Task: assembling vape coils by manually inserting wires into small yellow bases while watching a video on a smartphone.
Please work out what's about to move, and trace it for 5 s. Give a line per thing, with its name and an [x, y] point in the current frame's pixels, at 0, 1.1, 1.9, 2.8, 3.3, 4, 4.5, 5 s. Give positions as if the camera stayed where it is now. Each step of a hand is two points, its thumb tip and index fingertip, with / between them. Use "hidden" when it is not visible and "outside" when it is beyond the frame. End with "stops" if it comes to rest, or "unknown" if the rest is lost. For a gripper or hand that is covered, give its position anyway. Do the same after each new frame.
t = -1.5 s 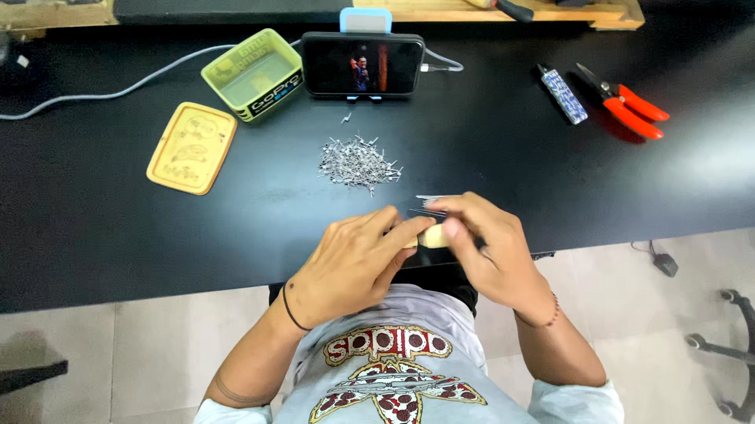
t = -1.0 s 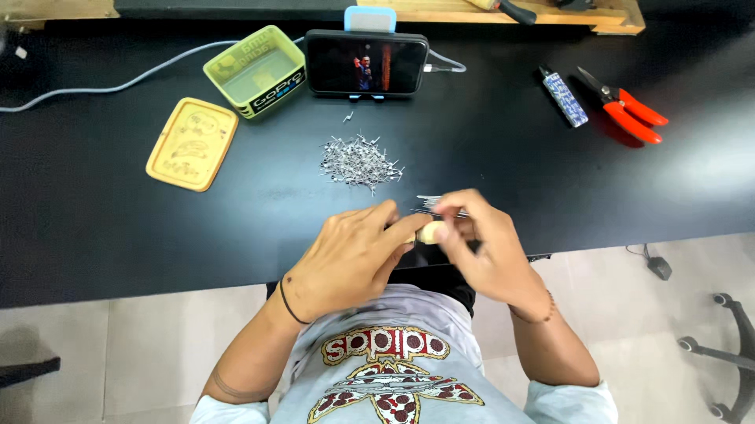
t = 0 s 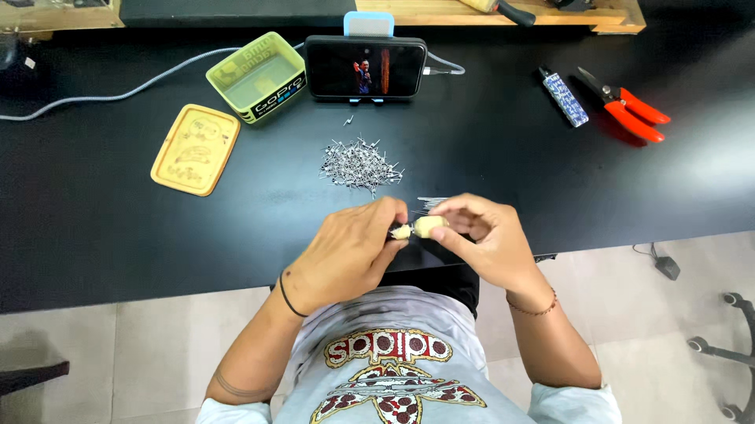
black coil jig with small yellow tip and metal rod: [400, 232] [370, 243] [409, 289] [401, 248] [410, 250] [412, 244] [409, 240] [404, 237]
coil winding cap with rounded yellow end: [431, 226] [471, 265] hidden [444, 240] [438, 246] [434, 239] [434, 235] [433, 232]
thin silver coil wire: hidden [419, 250] [428, 276] [419, 252] [419, 230] [420, 244] [417, 243] [416, 233]
left hand: [400, 243]/[399, 226] [380, 257]/[378, 229] [413, 295]/[420, 283] [414, 259]/[415, 245] [415, 266]/[414, 235] [408, 250]/[428, 229] [406, 245]/[420, 232] [403, 247]/[403, 230]
right hand: [432, 227]/[430, 213] [438, 260]/[436, 257] [446, 264]/[434, 275] [447, 254]/[449, 223] [439, 235]/[454, 250] [444, 225]/[430, 214] [439, 240]/[444, 228] [438, 232]/[436, 221]

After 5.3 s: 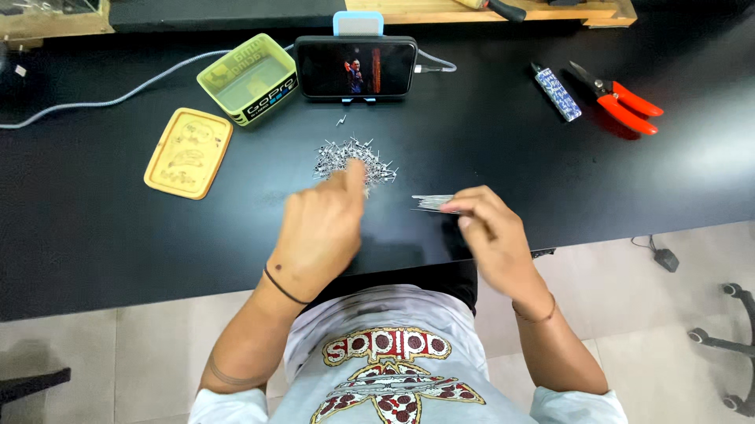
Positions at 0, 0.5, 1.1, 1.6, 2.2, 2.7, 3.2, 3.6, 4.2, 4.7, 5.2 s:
black coil jig with small yellow tip and metal rod: [379, 218] [348, 186] [364, 233] [402, 285] [389, 246] [397, 246] [406, 251] [401, 243] [408, 242] [406, 239] [400, 237]
coil winding cap with rounded yellow end: [433, 237] [444, 249] [456, 264] [455, 261] [453, 257] [435, 239] [432, 246] [430, 239] [433, 240] [434, 236] [429, 230]
thin silver coil wire: hidden [423, 229] [419, 253] [419, 275] [413, 251] [416, 249] [416, 227] [413, 258] [418, 240] [417, 235] [412, 231]
thin silver coil wire: hidden [424, 226] [417, 241] [417, 241] hidden hidden hidden hidden hidden hidden hidden
left hand: [345, 203]/[355, 183] [355, 199]/[348, 176] [375, 251]/[367, 222] [403, 290]/[411, 280] [398, 254]/[407, 238] [407, 259]/[410, 241] [408, 264]/[414, 236] [403, 252]/[414, 228] [407, 250]/[420, 231] [408, 242]/[405, 233] [398, 248]/[397, 231]
right hand: [466, 216]/[442, 208] [424, 259]/[429, 238] [429, 259]/[429, 257] [438, 258]/[425, 269] [439, 272]/[419, 251] [440, 251]/[437, 222] [438, 234]/[452, 249] [434, 250]/[440, 233] [443, 216]/[449, 252] [444, 214]/[448, 255] [431, 237]/[430, 221]

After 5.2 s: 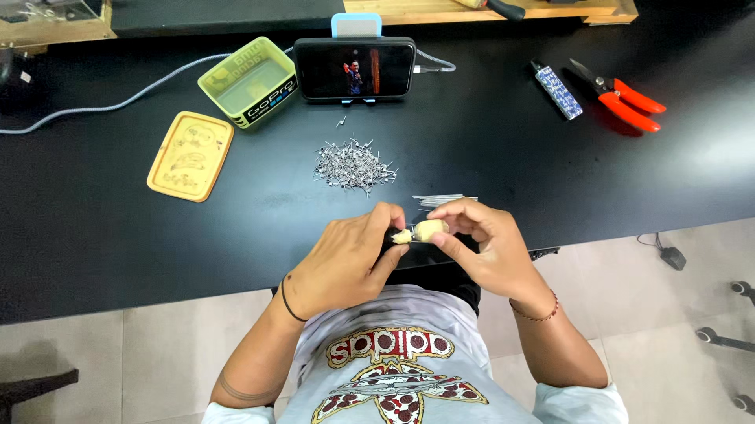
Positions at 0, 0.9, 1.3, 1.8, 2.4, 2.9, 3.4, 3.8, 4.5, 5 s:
black coil jig with small yellow tip and metal rod: [401, 237] [340, 181] [378, 256] [400, 284] [390, 248] [395, 246] [405, 249] [397, 241] [405, 243] [400, 237]
coil winding cap with rounded yellow end: [431, 230] [465, 251] [482, 261] hidden hidden [438, 239] [432, 244] [426, 237] stops
thin silver coil wire: hidden [421, 241] [431, 249] [418, 272] [411, 253] [415, 249] [414, 229] [410, 256] [414, 241] [411, 232]
left hand: [399, 248]/[398, 231] [364, 206]/[336, 171] [387, 272]/[389, 241] [403, 291]/[410, 277] [400, 253]/[408, 240] [405, 255]/[410, 240] [407, 262]/[411, 237] [401, 248]/[409, 231] [402, 248]/[421, 230] [400, 237]/[395, 236]
right hand: [433, 237]/[431, 220] [432, 268]/[431, 248] [447, 258]/[441, 257] [435, 255]/[423, 268] [432, 270]/[413, 254] [445, 251]/[445, 224] [437, 234]/[450, 247] [431, 244]/[436, 226] [439, 206]/[442, 255] [436, 210]/[439, 249]

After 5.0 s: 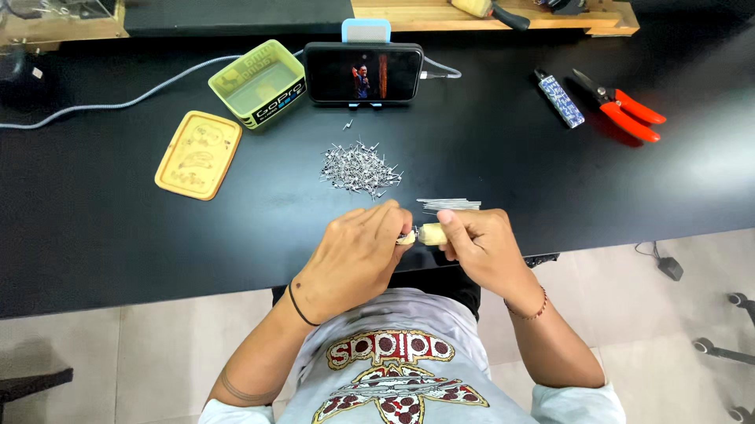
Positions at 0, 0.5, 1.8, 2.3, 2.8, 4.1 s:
black coil jig with small yellow tip and metal rod: [406, 238] [368, 190] [404, 280] [403, 268] [393, 245] [407, 246]
coil winding cap with rounded yellow end: [433, 234] hidden hidden hidden [456, 250] [434, 241]
thin silver coil wire: hidden [432, 228] [419, 275] [417, 265] [419, 251] [416, 253]
left hand: [406, 239]/[401, 237] [353, 202]/[358, 192] [405, 286]/[410, 275] [405, 275]/[416, 262] [404, 254]/[411, 238] [404, 250]/[422, 236]
right hand: [442, 213]/[444, 252] [456, 238]/[437, 228] [440, 255]/[427, 266] [442, 250]/[426, 258] [450, 263]/[431, 246] [441, 251]/[439, 234]

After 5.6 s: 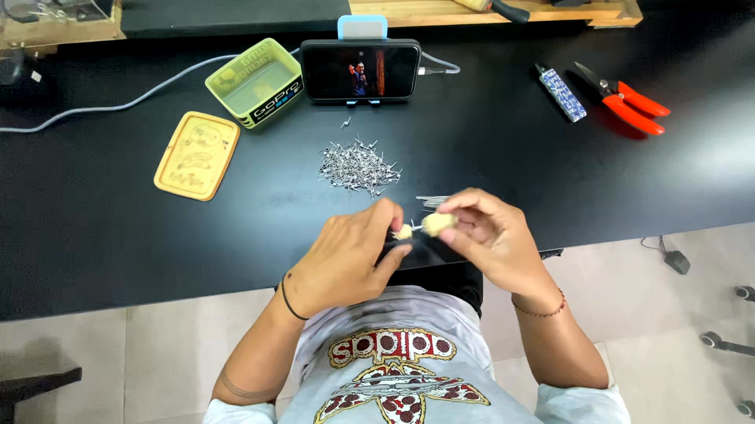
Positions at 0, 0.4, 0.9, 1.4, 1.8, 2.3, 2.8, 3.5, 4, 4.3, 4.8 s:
black coil jig with small yellow tip and metal rod: [402, 232] [390, 227] [372, 221] [407, 284] [405, 279] [391, 245] [401, 246] [409, 247] [406, 240] [413, 245] [409, 240]
coil winding cap with rounded yellow end: [439, 224] hidden hidden hidden hidden [457, 245] [433, 241] [433, 240] [432, 235] stops
thin silver coil wire: hidden [444, 213] [415, 267] [423, 273] [422, 269] [417, 249] [416, 246] [418, 250] [414, 246] [417, 241] [420, 235]
left hand: [403, 252]/[393, 232] [355, 213]/[333, 166] [390, 237]/[372, 208] [408, 289]/[415, 277] [407, 284]/[414, 272] [405, 257]/[411, 240] [412, 254]/[414, 241] [404, 251]/[424, 234] [404, 245]/[418, 230] [407, 249]/[429, 230] [411, 239]/[403, 238]
right hand: [441, 232]/[440, 210] [463, 229]/[456, 218] [430, 271]/[429, 269] [437, 255]/[425, 269] [441, 254]/[424, 265] [456, 256]/[441, 247] [441, 249]/[437, 231] [436, 244]/[433, 222] [431, 244]/[438, 228] [445, 208]/[446, 248] [446, 209]/[446, 248]

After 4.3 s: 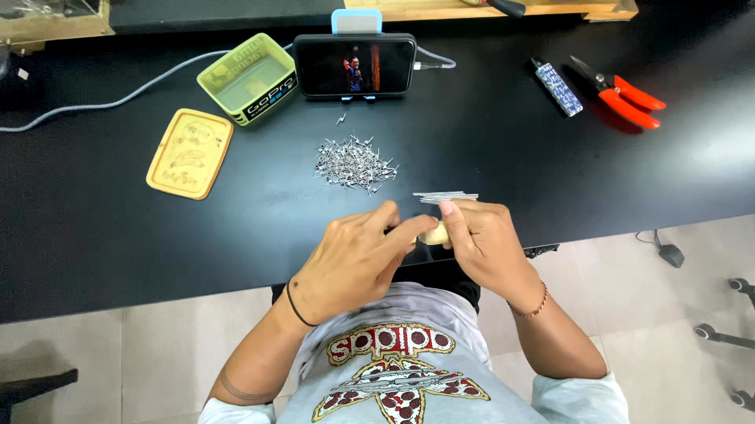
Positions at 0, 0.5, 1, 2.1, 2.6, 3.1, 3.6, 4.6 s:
black coil jig with small yellow tip and metal rod: [412, 241] [408, 236] [366, 196] [353, 201] [376, 238] [404, 284] [398, 256] [402, 241]
coil winding cap with rounded yellow end: [435, 234] [435, 231] hidden hidden [455, 269] hidden hidden [431, 237]
thin silver coil wire: hidden hidden hidden [428, 228] [419, 256] [420, 276] [413, 259] [416, 241]
left hand: [406, 245]/[428, 226] [410, 235]/[402, 234] [384, 223]/[359, 177] [378, 217]/[351, 182] [388, 254]/[384, 220] [407, 291]/[411, 279] [408, 264]/[416, 248] [413, 250]/[414, 239]
right hand: [444, 204]/[445, 244] [444, 204]/[445, 244] [470, 208]/[452, 202] [434, 253]/[435, 236] [431, 262]/[429, 261] [439, 260]/[426, 272] [435, 263]/[422, 264] [438, 244]/[433, 230]

